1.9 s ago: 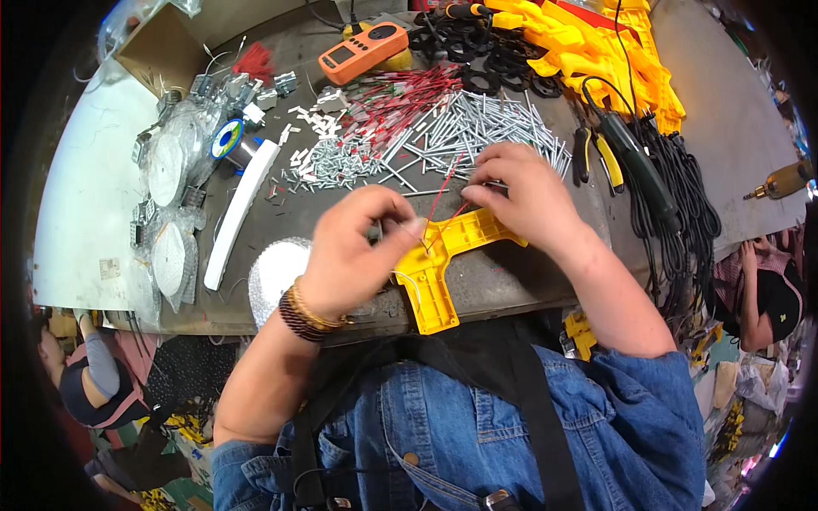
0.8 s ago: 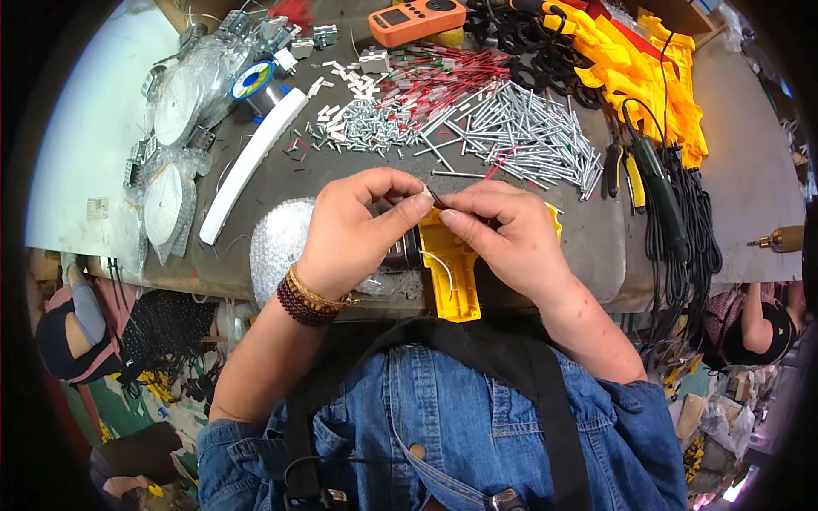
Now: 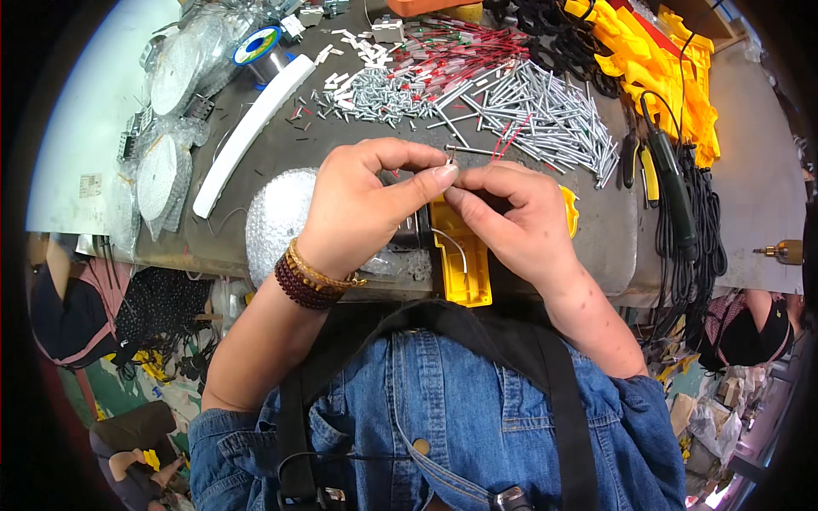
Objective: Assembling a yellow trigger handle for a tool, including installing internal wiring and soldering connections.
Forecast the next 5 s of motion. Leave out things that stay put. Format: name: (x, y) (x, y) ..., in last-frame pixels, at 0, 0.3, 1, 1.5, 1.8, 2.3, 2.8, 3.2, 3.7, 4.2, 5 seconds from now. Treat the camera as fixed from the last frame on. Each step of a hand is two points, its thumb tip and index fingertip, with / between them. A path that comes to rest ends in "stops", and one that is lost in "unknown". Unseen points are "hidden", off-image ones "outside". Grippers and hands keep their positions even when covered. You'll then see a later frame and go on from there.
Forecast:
yellow tool handle with bubble-wrapped head: (444, 220) (444, 220) (464, 234) (455, 238) (462, 239) (472, 238) (478, 230) (476, 223) (476, 228) (473, 232) (459, 220)
left hand: (443, 178)/(438, 166) (444, 188)/(439, 179) (449, 199)/(449, 193) (453, 208)/(452, 197) (464, 200)/(446, 193) (473, 218)/(468, 207) (479, 204)/(466, 194) (474, 197)/(461, 192) (471, 197)/(457, 191) (472, 200)/(461, 179) (440, 180)/(426, 173)
right hand: (456, 199)/(457, 188) (487, 180)/(483, 158) (486, 193)/(497, 194) (494, 200)/(493, 199) (498, 191)/(503, 207) (510, 173)/(513, 172) (358, 90)/(369, 83) (524, 178)/(517, 162) (520, 183)/(511, 172) (499, 196)/(486, 188) (514, 189)/(496, 171)

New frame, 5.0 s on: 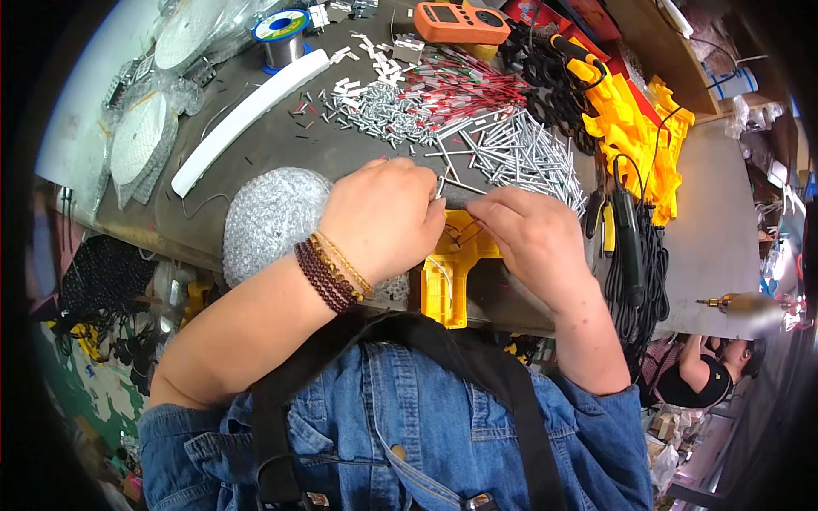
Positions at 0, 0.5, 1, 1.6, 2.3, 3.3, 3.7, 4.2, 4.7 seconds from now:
yellow tool handle with bubble-wrapped head: (442, 248) (457, 249) (443, 281) (445, 280) (457, 297) (460, 240) (407, 242) (416, 228) (416, 228)
bundled black power cord: hidden hidden hidden hidden hidden (652, 279) (649, 273) (719, 231) (660, 254)
left hand: (432, 207)/(419, 198) (432, 278)/(454, 268) (448, 274)/(455, 269) (451, 267)/(453, 258) (454, 277)/(449, 268) (436, 278)/(451, 251) (350, 281)/(396, 204) (616, 368)/(616, 316) (477, 334)/(473, 325)
right hand: (496, 227)/(485, 209) (504, 301)/(495, 287) (478, 281)/(484, 265) (481, 273)/(489, 257) (477, 273)/(482, 280) (534, 253)/(539, 258) (634, 268)/(636, 264) (690, 213)/(688, 182) (505, 333)/(519, 305)

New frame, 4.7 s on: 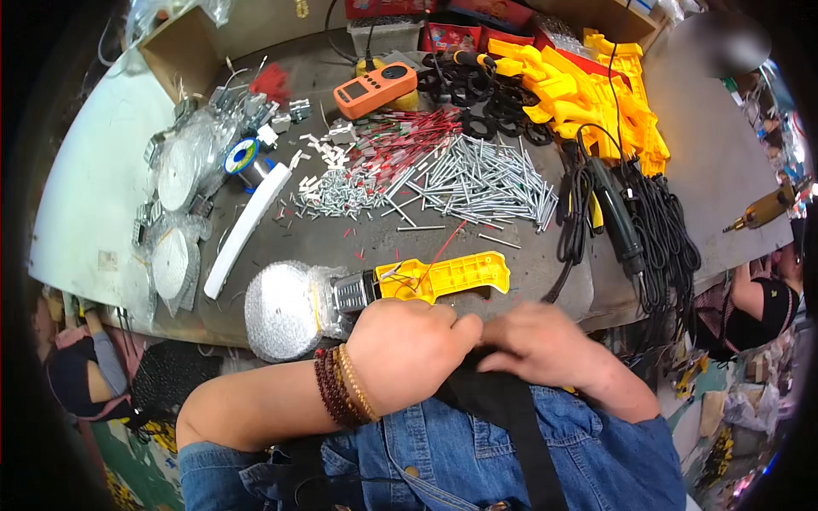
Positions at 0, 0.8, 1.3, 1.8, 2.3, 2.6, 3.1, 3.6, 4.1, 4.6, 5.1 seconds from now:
yellow tool handle with bubble-wrapped head: (389, 284) (389, 284) (389, 284) (389, 284) (389, 284) (389, 284) (389, 284) (389, 284) (389, 284) (389, 284) (389, 263)
bundled black power cord: (575, 215) (580, 199) (575, 196) (555, 215) (555, 214) (555, 215) (558, 215) (541, 212) (526, 218) (533, 212) (507, 216)
small white insulating sleeve: hidden hidden hidden (435, 316) (441, 326) (441, 328) (454, 340) (469, 347) hidden hidden hidden
left hand: (455, 350)/(449, 343) (427, 153)/(415, 151) (414, 174)/(410, 164) (427, 323)/(428, 306) (431, 332)/(428, 316) (430, 334)/(428, 319) (441, 346)/(442, 331) (443, 356)/(457, 342) (437, 352)/(439, 341) (393, 342)/(387, 330) (410, 300)/(410, 290)
right hand: (497, 343)/(500, 313) (465, 346)/(472, 335) (475, 331)/(474, 311) (469, 343)/(473, 362) (468, 357)/(482, 377) (467, 360)/(485, 377) (462, 357)/(484, 374) (464, 380)/(453, 313) (463, 358)/(468, 339) (462, 334)/(459, 324) (439, 291)/(437, 296)

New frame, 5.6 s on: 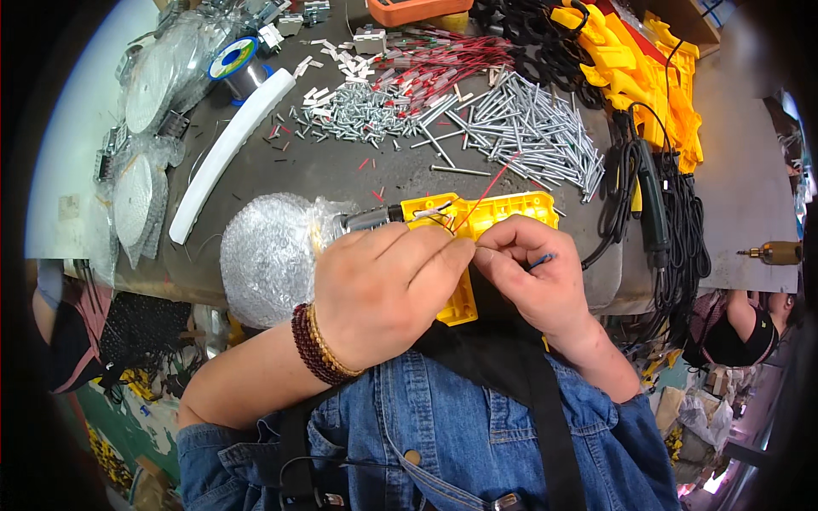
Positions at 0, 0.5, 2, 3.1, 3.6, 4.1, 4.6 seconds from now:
yellow tool handle with bubble-wrapped head: (417, 217) (415, 222) (415, 250) stops
bundled black power cord: (620, 192) (614, 197) (637, 195) (634, 188) (630, 181) (638, 179) (635, 171)
left hand: (435, 267)/(463, 246) (443, 275)/(452, 263) (406, 307)/(422, 184) (493, 220)/(489, 213) (497, 230)/(492, 220) (500, 222)/(494, 215) (504, 222)/(498, 219)
right hand: (478, 259)/(475, 256) (489, 276)/(490, 266) (517, 278)/(507, 262) (521, 215)/(530, 199) (511, 219)/(520, 208) (545, 160)/(548, 177) (451, 99)/(470, 114)

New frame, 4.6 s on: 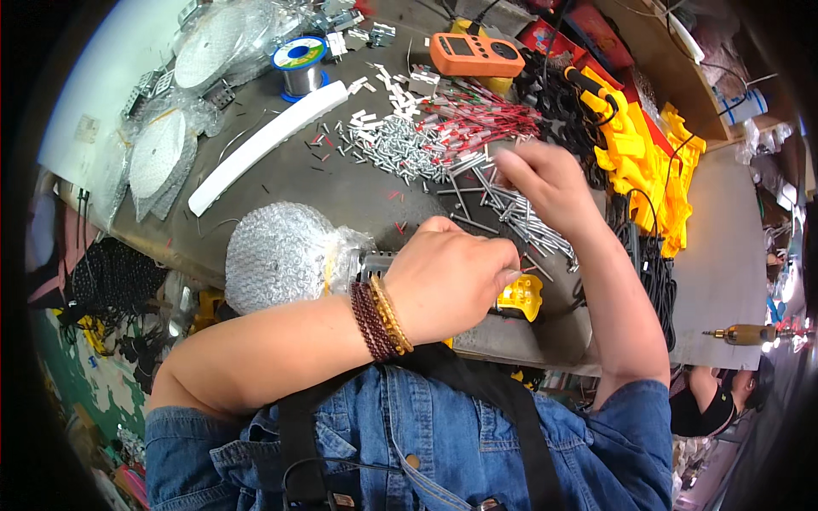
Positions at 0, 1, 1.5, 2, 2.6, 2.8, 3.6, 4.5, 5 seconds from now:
bundled black power cord: (626, 255) (630, 254) (624, 249) (610, 251) (608, 259) (606, 269) (614, 267) (599, 285) (599, 285)
black and yellow soldering iron: (585, 82) (585, 82) (585, 82) (585, 82) (585, 82) (585, 82) (585, 82) (585, 82) (617, 78)
thin silver solder wire: hidden (223, 223) (223, 223) (223, 223) (223, 223) hidden hidden (201, 215) (258, 284)
small white insulating sleeve: hidden (542, 270) (538, 272) (501, 287) hidden hidden hidden hidden hidden
left hand: (508, 278)/(502, 274) (503, 284)/(500, 277) (503, 283)/(500, 276) (494, 289)/(513, 250) (498, 295)/(491, 288) (499, 294)/(494, 290) (409, 332)/(437, 208) (197, 215)/(195, 206) (231, 257)/(223, 251)
right hand: (489, 160)/(499, 176) (549, 280)/(546, 268) (549, 281)/(545, 269) (517, 296)/(512, 287) (522, 286)/(532, 282) (525, 283)/(531, 301) (552, 334)/(562, 314) (609, 197)/(612, 189) (607, 72)/(611, 62)

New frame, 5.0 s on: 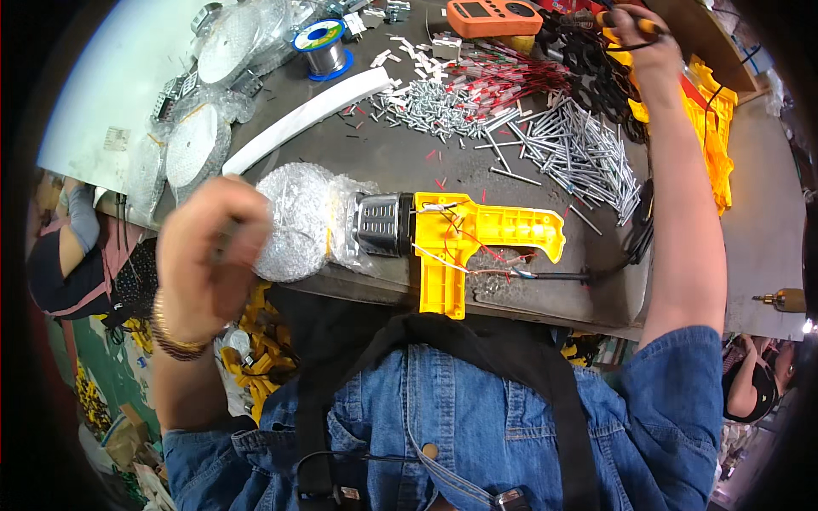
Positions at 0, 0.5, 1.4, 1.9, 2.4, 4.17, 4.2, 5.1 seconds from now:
black and yellow soldering iron: (629, 22) (591, 172) (567, 184) (567, 184) (586, 177) (642, 173) (641, 174) (632, 174)
thin silver solder wire: (284, 231) (356, 170) (371, 180) (374, 182) (361, 175) (384, 175) (390, 181) (421, 163)
left hand: (263, 223)/(255, 217) (431, 253)/(426, 247) (439, 252)/(433, 253) (440, 261)/(433, 258) (414, 221)/(408, 217) (444, 241)/(449, 235) (453, 257)/(458, 252) (480, 244)/(498, 239)
right hand: (619, 18)/(620, 8) (641, 110)/(609, 107) (632, 118)/(595, 114) (636, 119)/(596, 112) (654, 119)/(618, 111) (699, 140)/(668, 118) stops

